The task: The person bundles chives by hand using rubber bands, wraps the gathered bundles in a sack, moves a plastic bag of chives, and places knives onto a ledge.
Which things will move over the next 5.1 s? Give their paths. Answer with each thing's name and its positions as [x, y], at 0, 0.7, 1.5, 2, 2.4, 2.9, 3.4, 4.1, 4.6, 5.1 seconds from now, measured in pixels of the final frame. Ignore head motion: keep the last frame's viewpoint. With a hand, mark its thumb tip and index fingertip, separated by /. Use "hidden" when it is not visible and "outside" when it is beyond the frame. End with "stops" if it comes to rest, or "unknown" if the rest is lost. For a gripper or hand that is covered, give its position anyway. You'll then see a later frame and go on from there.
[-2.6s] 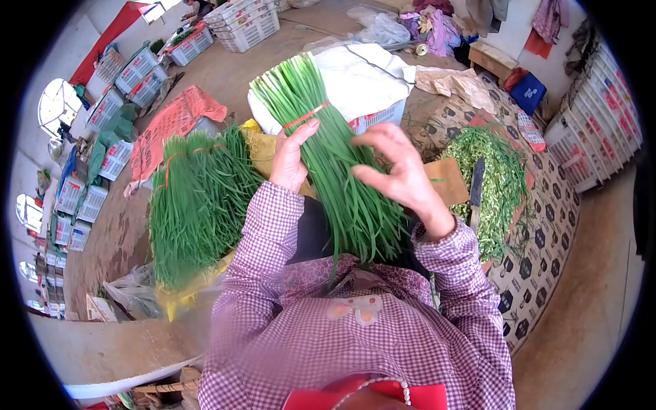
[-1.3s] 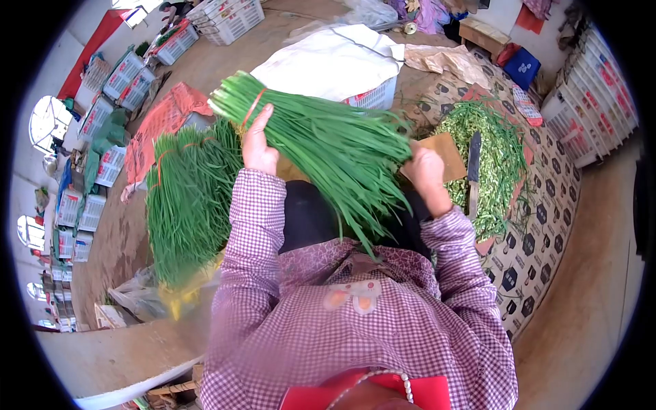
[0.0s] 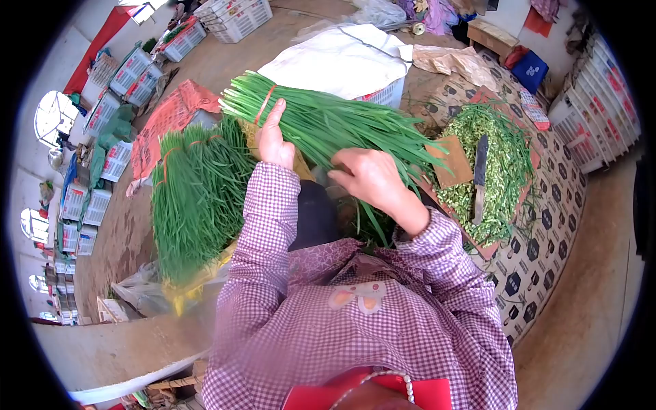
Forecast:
bundle of green chives tied with red string: [323, 125] [332, 127] [334, 143] [332, 144] [330, 144] [326, 137] [331, 143] [322, 138] [330, 129] [325, 137]
left hand: [281, 100]/[281, 98] [301, 102]/[296, 96] [289, 105]/[287, 98] [289, 105]/[286, 98] [288, 107]/[286, 101] [293, 105]/[291, 98] [292, 112]/[303, 101] [282, 106]/[284, 103] [306, 106]/[306, 100] [286, 106]/[289, 101]
right hand: [338, 172]/[341, 165] [346, 131]/[360, 133] [398, 140]/[397, 137] [396, 156]/[398, 148] [400, 154]/[399, 153] [382, 159]/[388, 151] [360, 152]/[349, 133] [440, 140]/[433, 115] [351, 158]/[358, 154] [384, 172]/[380, 139]

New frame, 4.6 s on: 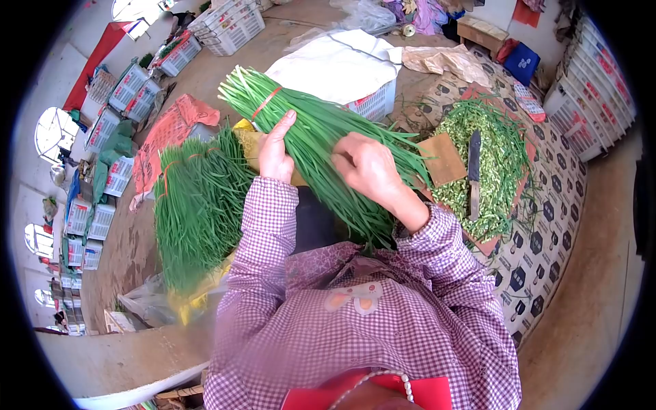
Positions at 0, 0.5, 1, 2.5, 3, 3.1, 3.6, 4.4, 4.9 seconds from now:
bundle of green chives tied with red string: [318, 135] [314, 143] [313, 149] [310, 135] [304, 134] [309, 127] [312, 124] [319, 126] [321, 127]
left hand: [293, 115]/[293, 108] [274, 115]/[278, 110] [258, 120]/[262, 116] [283, 107]/[285, 99] [265, 111]/[264, 106] [271, 108]/[270, 103] [279, 107]/[279, 103] [284, 107]/[284, 103] [286, 108]/[287, 103]
right hand: [337, 161]/[344, 157] [369, 172]/[361, 141] [405, 133]/[417, 145] [347, 174]/[357, 111] [397, 143]/[397, 141] [355, 180]/[346, 173] [338, 183]/[338, 177] [356, 169]/[355, 168] [350, 175]/[349, 174]

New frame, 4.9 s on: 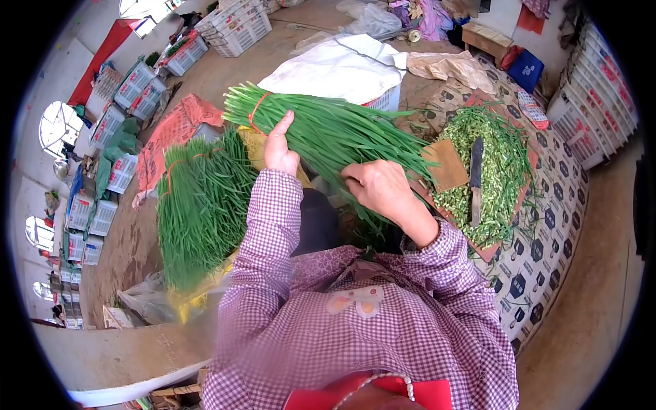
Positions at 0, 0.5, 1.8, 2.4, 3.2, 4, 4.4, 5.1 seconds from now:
bundle of green chives tied with red string: [326, 131] [327, 129] [322, 134] [314, 123] [310, 122] [250, 91] [338, 157] [332, 176]
left hand: [291, 111]/[292, 107] [295, 112]/[295, 108] [268, 120]/[274, 117] [259, 119]/[268, 116] [258, 119]/[266, 116] [292, 123]/[261, 102] [320, 185]/[336, 159] [333, 190]/[342, 180]
right hand: [353, 179]/[352, 178] [340, 173]/[340, 169] [423, 142]/[425, 134] [408, 134]/[403, 150] [355, 192]/[359, 190] [406, 148]/[390, 149] [374, 189]/[357, 167] [347, 210]/[357, 183]

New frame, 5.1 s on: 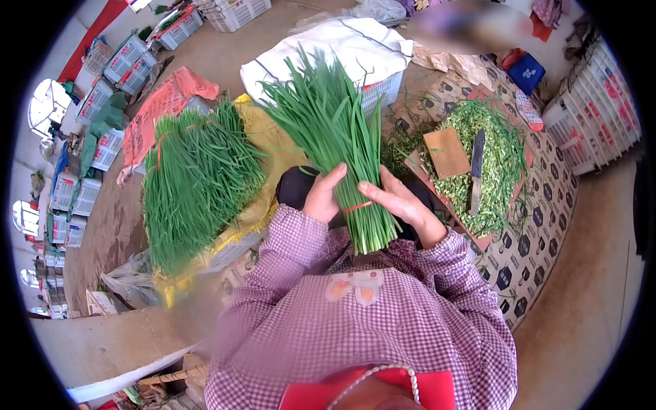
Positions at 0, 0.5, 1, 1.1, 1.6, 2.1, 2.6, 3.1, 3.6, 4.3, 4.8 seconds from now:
bundle of green chives tied with red string: [343, 152] [356, 146] [355, 153] [355, 154] [353, 156] [353, 157] [355, 155] [352, 163] [354, 164] [360, 162] [363, 154]
left hand: [343, 166]/[352, 158] [344, 175]/[347, 160] [339, 173]/[339, 155] [339, 173]/[340, 155] [343, 182]/[349, 160] [338, 188]/[353, 164] [338, 185]/[352, 165] [339, 184]/[350, 164] [339, 185]/[350, 166] [343, 186]/[356, 169] [352, 171]/[355, 158]
right hand: [362, 188]/[368, 162] [375, 154]/[380, 135] [375, 162]/[378, 145] [376, 164]/[377, 147] [366, 155]/[382, 126] [372, 152]/[381, 130] [368, 150]/[403, 112] [352, 155]/[347, 144] [353, 153]/[346, 142] [416, 97]/[416, 69] [373, 160]/[387, 131]

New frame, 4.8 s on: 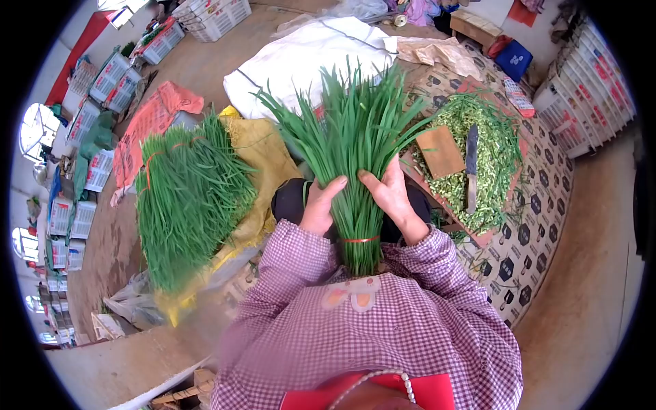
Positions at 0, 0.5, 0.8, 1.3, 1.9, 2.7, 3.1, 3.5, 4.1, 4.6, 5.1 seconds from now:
bundle of green chives tied with red string: [354, 164] [357, 170] [358, 169] [352, 172] [354, 168] [339, 152] [386, 186] [454, 186] [394, 239] [366, 235] [352, 239]
left hand: [343, 182]/[345, 167] [340, 184]/[341, 166] [339, 183]/[340, 167] [341, 186]/[345, 171] [348, 182]/[351, 167] [311, 140]/[323, 134] [360, 141]/[388, 137] [388, 175]/[397, 152] [338, 197]/[321, 168] [300, 200]/[288, 184] [314, 202]/[303, 178]
right hand: [364, 170]/[376, 138] [385, 164]/[392, 147] [387, 156]/[414, 130] [344, 135]/[341, 123] [323, 112]/[320, 77] [416, 168]/[416, 131] [399, 198]/[392, 158] [440, 169]/[427, 150] [387, 212]/[376, 188] [357, 228]/[362, 223] [327, 191]/[324, 212]

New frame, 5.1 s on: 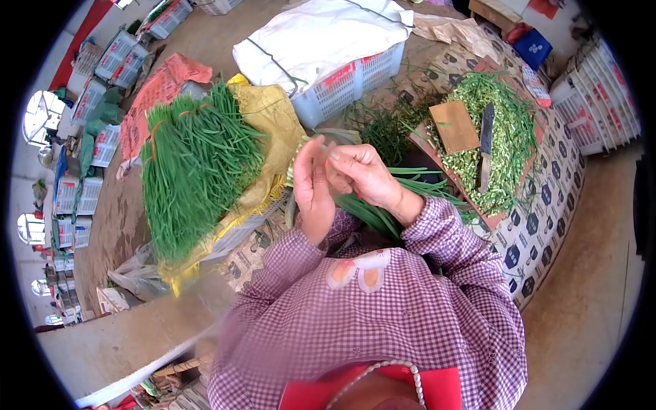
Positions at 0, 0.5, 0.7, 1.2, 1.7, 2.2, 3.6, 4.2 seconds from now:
bundle of green chives tied with red string: [369, 208] [369, 208] [351, 199] [350, 204] [352, 200] [391, 197] [376, 207] [336, 133]
left hand: [322, 165]/[311, 141] [333, 168]/[336, 160] [338, 173]/[341, 162] [338, 187]/[341, 177] [335, 186]/[339, 175] [350, 188]/[359, 165] [309, 194]/[318, 145] [275, 122]/[312, 83]
right hand: [336, 153]/[332, 176] [335, 122]/[349, 150] [340, 120]/[352, 149] [341, 135]/[351, 159] [344, 128]/[356, 150] [315, 167]/[314, 187] [375, 215]/[368, 190] [346, 153]/[349, 90]

